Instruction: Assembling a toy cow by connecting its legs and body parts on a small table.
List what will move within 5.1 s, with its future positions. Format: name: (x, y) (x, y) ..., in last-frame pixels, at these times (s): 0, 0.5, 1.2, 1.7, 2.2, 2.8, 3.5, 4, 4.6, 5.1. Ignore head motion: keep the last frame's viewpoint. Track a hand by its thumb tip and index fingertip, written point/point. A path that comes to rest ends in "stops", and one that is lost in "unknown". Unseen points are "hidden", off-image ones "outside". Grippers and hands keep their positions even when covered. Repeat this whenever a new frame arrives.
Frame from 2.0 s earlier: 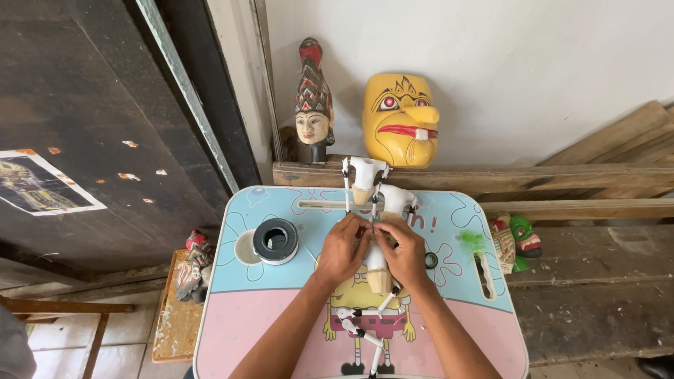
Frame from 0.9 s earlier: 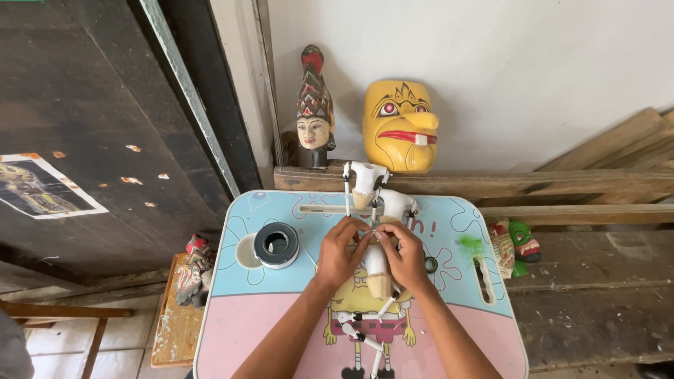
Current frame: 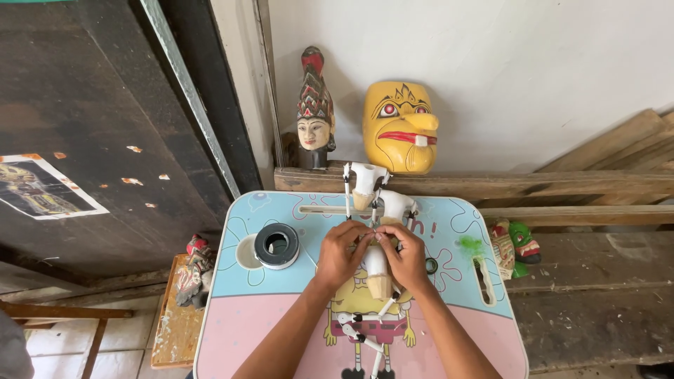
left hand: (373, 234)/(373, 233) (368, 232)/(368, 233) (364, 231)/(363, 233) (356, 225)/(356, 228) (357, 223)/(357, 223) (365, 229)/(368, 231) (353, 257)/(351, 250) (352, 254)/(352, 252) (357, 239)/(362, 241) (349, 231)/(354, 237)
right hand: (379, 232)/(375, 230) (377, 233)/(369, 229) (379, 239)/(367, 228) (374, 238)/(366, 232) (380, 234)/(372, 229) (379, 235)/(371, 232) (380, 234)/(371, 231) (380, 234)/(372, 231) (390, 230)/(387, 228) (391, 228)/(391, 230)

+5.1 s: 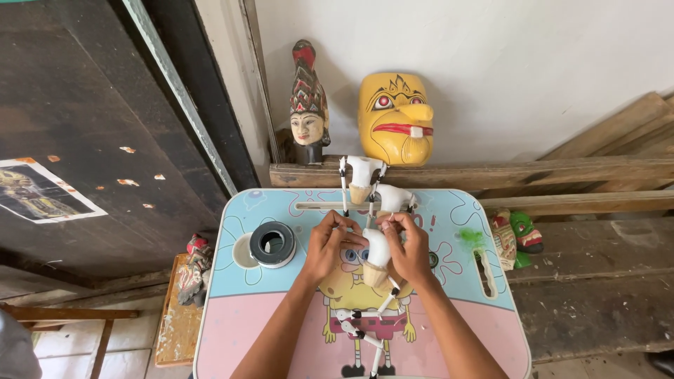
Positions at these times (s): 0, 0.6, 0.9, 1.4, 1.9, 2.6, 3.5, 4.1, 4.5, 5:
white puppet torso with wooden base: (377, 257) (383, 258) (393, 256) (394, 258) (389, 263) (388, 262) (384, 261) (387, 263) stops
left hand: (343, 226)/(349, 231) (339, 222)/(339, 225) (345, 231)/(351, 231) (359, 230)/(361, 230) (366, 233)/(368, 232) (359, 226)/(359, 228) (359, 229)/(362, 233) (360, 228)/(362, 229) (369, 242)/(357, 224) (375, 314)/(363, 295)
right hand: (386, 221)/(386, 223) (393, 223)/(390, 227) (401, 220)/(396, 224) (398, 219)/(393, 222) (384, 230)/(377, 225) (374, 235)/(371, 228) (368, 238)/(365, 219) (368, 232)/(365, 231) stops

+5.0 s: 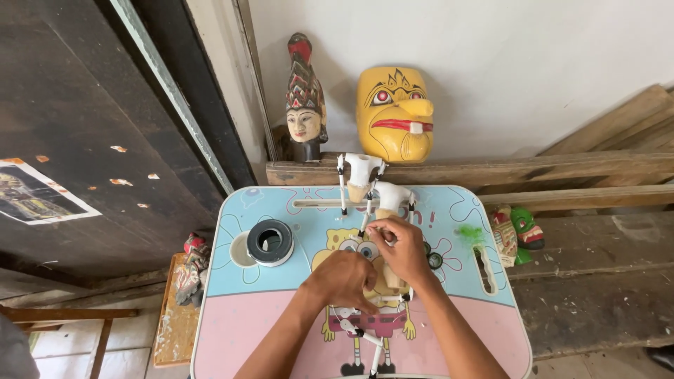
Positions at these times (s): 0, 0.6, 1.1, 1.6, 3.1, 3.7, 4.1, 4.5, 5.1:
white jointed limb with black joints: (385, 299) (373, 275) (370, 272) stops
white jointed limb with black joints: (373, 339) (373, 339) (373, 339) (373, 339) (367, 307) (365, 256) stops
left hand: (375, 314)/(363, 295) (360, 270)/(366, 265) (371, 257)/(364, 256) (366, 237)/(357, 242) (352, 301)/(356, 290) (357, 241)/(346, 224) (363, 237)/(353, 220) (363, 237)/(356, 220) (367, 240)/(358, 223)
right hand: (369, 230)/(366, 229) (371, 230)/(368, 228) (370, 230)/(367, 227) (368, 228)/(366, 223) (369, 244)/(369, 243) (372, 234)/(368, 231) (371, 231)/(366, 227) stops

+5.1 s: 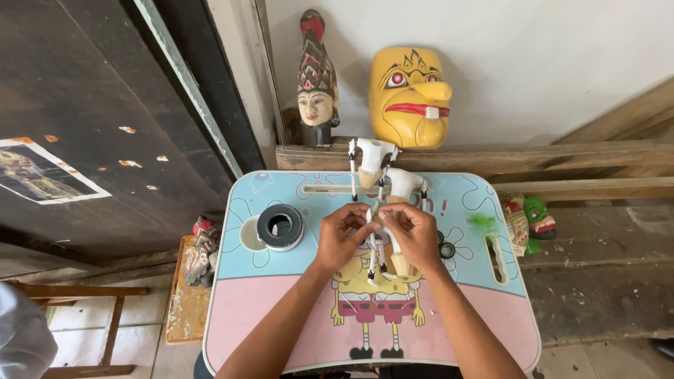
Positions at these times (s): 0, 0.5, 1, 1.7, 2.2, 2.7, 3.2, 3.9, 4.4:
white jointed limb with black joints: (381, 253) (381, 253) (381, 253) (384, 248) (362, 227) (352, 217) (354, 235) (361, 235) (366, 233)
white jointed limb with black joints: (373, 244) (375, 274) (383, 283) stops
left hand: (378, 227)/(369, 209) (380, 232)/(380, 221) (368, 212)/(371, 214) (379, 240)/(380, 235) (378, 231)/(363, 210) (360, 217)/(352, 203) (361, 219)/(359, 209) (361, 213)/(362, 204) (368, 214)/(367, 204)

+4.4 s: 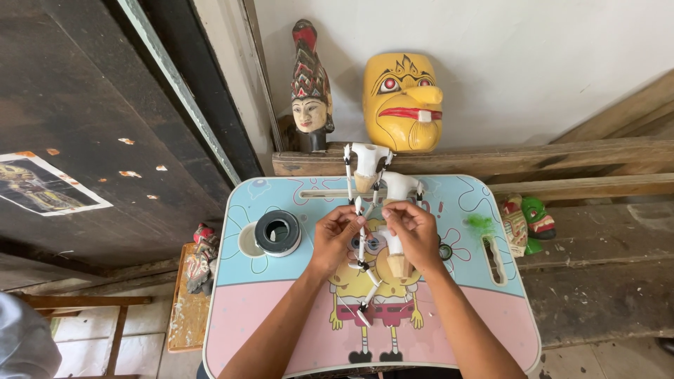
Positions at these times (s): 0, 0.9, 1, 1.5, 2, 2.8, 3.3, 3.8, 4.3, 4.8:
white jointed limb with black joints: (361, 237) (353, 228) (355, 231) (359, 235) (358, 232) (363, 232) (367, 236) (369, 235) (375, 227) (378, 218)
white jointed limb with black joints: (375, 284) (375, 284) (375, 284) (375, 284) (375, 284) (375, 284) (375, 284) (375, 284) (373, 291) (352, 269)
left hand: (364, 218)/(363, 208) (351, 212)/(361, 203) (358, 215)/(362, 206) (365, 220)/(366, 214) (359, 216)/(369, 212) (360, 215)/(370, 212) (372, 222)/(380, 219) (371, 223)/(370, 212) (385, 268)/(358, 265) (374, 252)/(376, 247)
right hand: (386, 213)/(381, 212) (381, 214)/(378, 212) (379, 216)/(375, 212) (375, 218)/(370, 212) (376, 218)/(372, 215) (377, 216)/(373, 214) (371, 223)/(367, 218) (375, 219)/(372, 214) stops

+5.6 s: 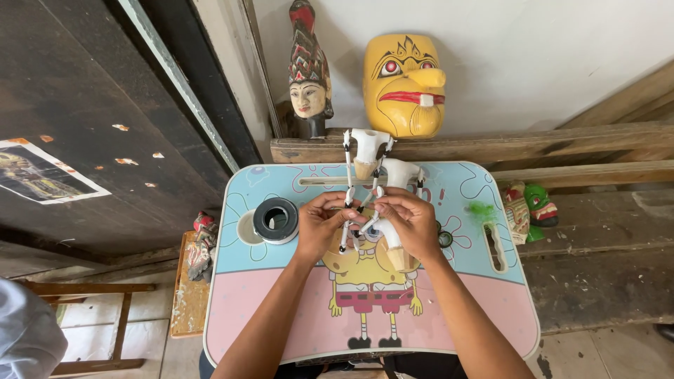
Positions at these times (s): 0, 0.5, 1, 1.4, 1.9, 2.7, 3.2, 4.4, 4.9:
white jointed limb with black joints: (373, 219) (372, 221) (372, 225) (371, 227) (364, 244) (370, 248) stops
white jointed limb with black joints: (347, 223) (347, 225) (344, 221) (345, 220) (337, 211) (341, 241) (343, 245) stops
left hand: (357, 211)/(352, 197) (357, 212)/(350, 197) (343, 198)/(354, 191) (343, 199)/(355, 190) (344, 204)/(344, 203) (362, 210)/(365, 212) (369, 212)/(370, 209) (360, 205)/(367, 210) (352, 204)/(358, 215)
right hand: (379, 205)/(375, 201) (376, 208)/(374, 201) (374, 211)/(371, 205) (373, 212)/(370, 206) (365, 217)/(360, 215) (371, 213)/(367, 209) (372, 213)/(368, 207) (378, 205)/(372, 204) (376, 205)/(372, 205)

